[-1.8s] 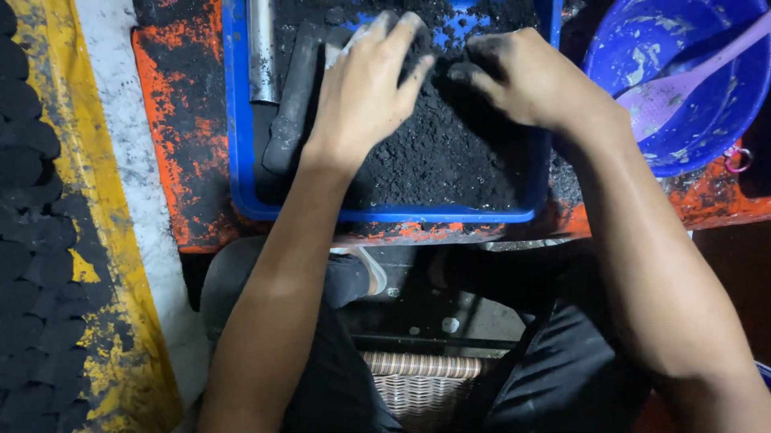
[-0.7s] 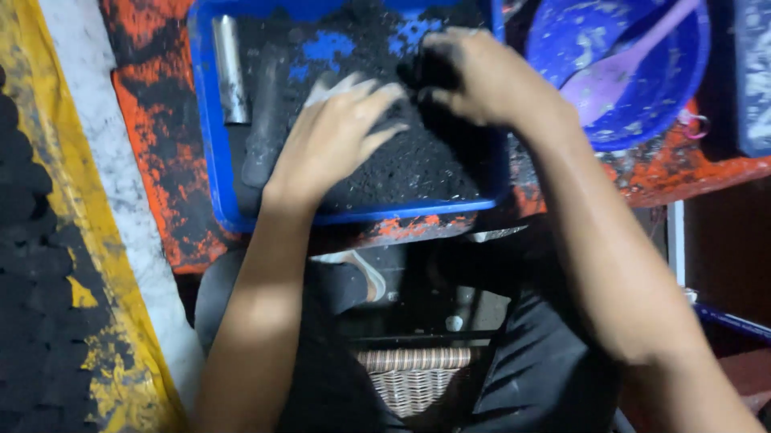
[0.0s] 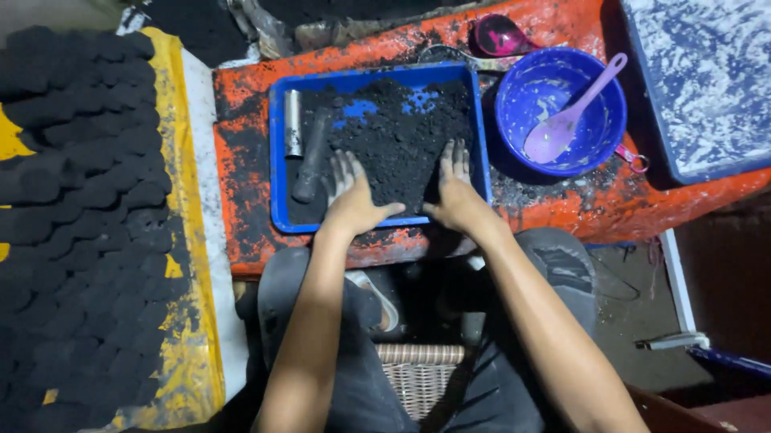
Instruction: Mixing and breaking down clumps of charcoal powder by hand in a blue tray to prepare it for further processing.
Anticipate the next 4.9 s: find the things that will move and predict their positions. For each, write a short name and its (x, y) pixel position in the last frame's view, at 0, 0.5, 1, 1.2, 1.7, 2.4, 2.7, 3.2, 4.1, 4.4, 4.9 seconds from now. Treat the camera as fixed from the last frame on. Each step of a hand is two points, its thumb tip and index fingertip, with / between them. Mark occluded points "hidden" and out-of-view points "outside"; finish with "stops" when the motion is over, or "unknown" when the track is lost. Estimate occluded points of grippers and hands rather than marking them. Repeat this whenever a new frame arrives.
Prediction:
black charcoal powder: (395, 147) (400, 168) (394, 167) stops
left hand: (403, 205)/(350, 154) (379, 192)/(382, 153) (381, 164)/(376, 153) (375, 160)/(377, 171) (387, 228)/(358, 150) (366, 166)/(361, 143) (380, 160)/(374, 156) (375, 159)/(377, 145) (372, 155)/(365, 153) (388, 161)/(366, 149) (375, 169)/(352, 139)
right hand: (420, 202)/(438, 159) (427, 187)/(429, 150) (430, 165)/(438, 146) (434, 161)/(433, 146) (417, 224)/(422, 147) (422, 183)/(426, 147) (420, 181)/(426, 145) (421, 182)/(426, 144) (425, 164)/(437, 140) (427, 161)/(434, 138) (407, 232)/(418, 142)

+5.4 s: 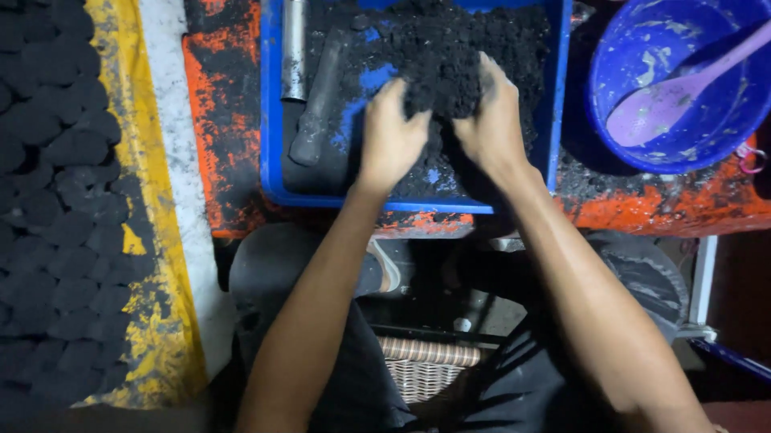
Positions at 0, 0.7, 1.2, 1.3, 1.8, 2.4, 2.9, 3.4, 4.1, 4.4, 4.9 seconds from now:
left hand: (422, 107)/(422, 87) (432, 90)/(430, 68) (410, 107)/(404, 80) (407, 105)/(401, 76) (406, 107)/(396, 76) (408, 90)/(394, 67) (380, 74)/(381, 51) (421, 57)/(411, 38) (359, 98)/(373, 72) (365, 93)/(380, 55) (429, 134)/(426, 78)
right hand: (457, 105)/(453, 66) (468, 83)/(497, 37) (486, 107)/(483, 60) (489, 106)/(490, 62) (488, 105)/(488, 88) (495, 119)/(498, 114) (497, 117)/(499, 96) (473, 68)/(497, 91) (519, 124)/(512, 118) (524, 124)/(523, 125) (468, 88)/(480, 81)

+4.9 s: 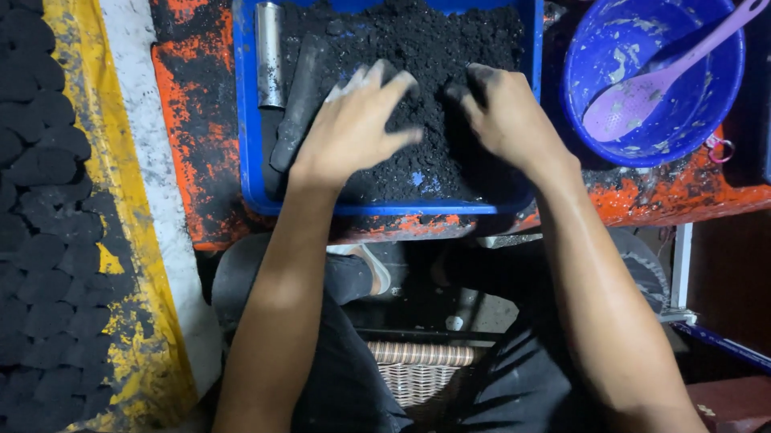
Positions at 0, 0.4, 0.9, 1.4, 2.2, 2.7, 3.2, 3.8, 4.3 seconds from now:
left hand: (414, 136)/(409, 80) (398, 153)/(399, 91) (430, 145)/(423, 113) (409, 177)/(407, 154) (431, 94)/(413, 91) (381, 104)/(378, 82) (384, 103)/(380, 75) (397, 174)/(388, 83) (386, 131)/(384, 93)
right hand: (452, 90)/(464, 82) (475, 152)/(476, 80) (485, 123)/(478, 111) (487, 135)/(474, 99) (484, 132)/(493, 114) (494, 125)/(495, 126) (428, 86)/(440, 64) (445, 155)/(449, 72) (447, 114)/(448, 81)

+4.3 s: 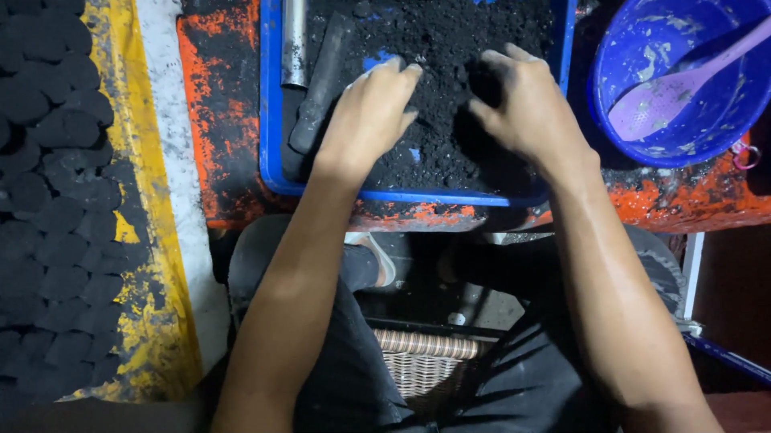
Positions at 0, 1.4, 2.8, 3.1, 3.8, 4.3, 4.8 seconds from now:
black charcoal powder: (443, 84) (438, 90) (452, 86) (449, 88) (464, 76) (456, 82) (451, 81)
left hand: (410, 116)/(411, 77) (411, 106)/(398, 67) (425, 70)/(402, 63) (427, 85)/(385, 49) (450, 50)/(437, 25) (444, 60)/(439, 45) (445, 39)/(403, 89)
right hand: (475, 101)/(478, 67) (419, 135)/(415, 82) (470, 81)/(480, 61) (458, 170)/(490, 52) (476, 70)/(468, 34) (482, 83)/(500, 38) (467, 151)/(474, 41)

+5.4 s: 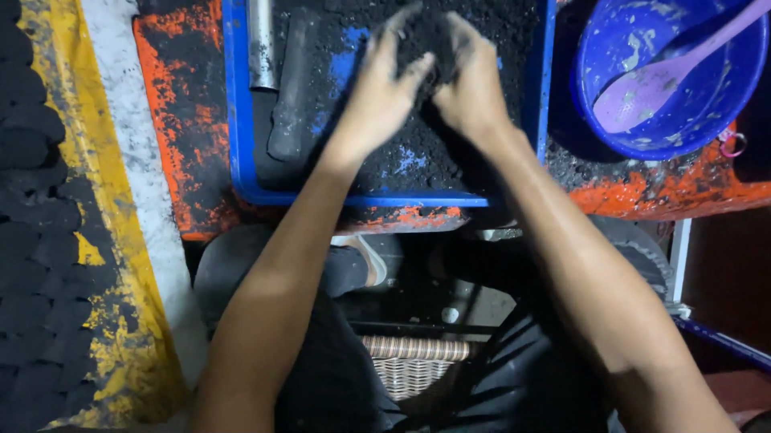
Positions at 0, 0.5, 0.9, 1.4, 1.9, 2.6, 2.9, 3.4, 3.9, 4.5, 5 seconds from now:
left hand: (427, 60)/(416, 10) (418, 44)/(417, 21) (426, 41)/(414, 53) (423, 47)/(419, 41) (428, 57)/(410, 33) (402, 92)/(429, 43) (420, 45)/(377, 79) (417, 38)/(394, 37) (421, 65)/(408, 29) (419, 42)/(396, 49) (419, 51)/(402, 22)
right hand: (430, 66)/(425, 27) (463, 64)/(465, 76) (482, 58)/(464, 34) (454, 55)/(460, 52) (466, 46)/(454, 12) (465, 40)/(464, 29) (459, 121)/(450, 79) (452, 153)/(448, 151) (454, 114)/(446, 95) (453, 148)/(454, 152) (419, 161)/(412, 133)

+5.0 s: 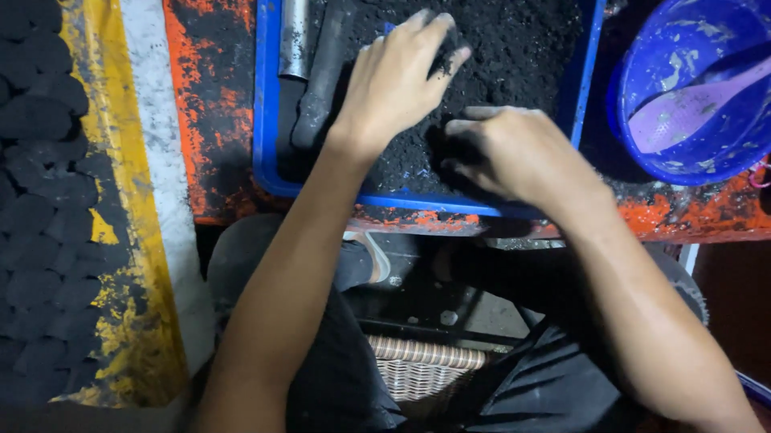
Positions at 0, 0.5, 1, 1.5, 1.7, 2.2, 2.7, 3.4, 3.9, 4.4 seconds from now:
black charcoal powder: (460, 87) (463, 86) (462, 85) (460, 86) (459, 85) (466, 82) (477, 73) (480, 68) (475, 75) (470, 80)
left hand: (465, 51)/(449, 19) (459, 51)/(443, 21) (458, 53)/(443, 24) (446, 41)/(430, 12) (418, 33)/(420, 4) (484, 65)/(443, 10) (463, 33)/(457, 7) (473, 24)/(472, 10) (471, 35)/(470, 33) (467, 83)/(471, 60)
right hand: (452, 165)/(447, 135) (454, 150)/(456, 123) (439, 166)/(429, 166) (444, 152)/(453, 119) (511, 76)/(537, 57) (438, 120)/(485, 21) (496, 54)/(506, 31) (509, 24)/(503, 16) (506, 26)/(506, 40) (523, 25)/(528, 19)

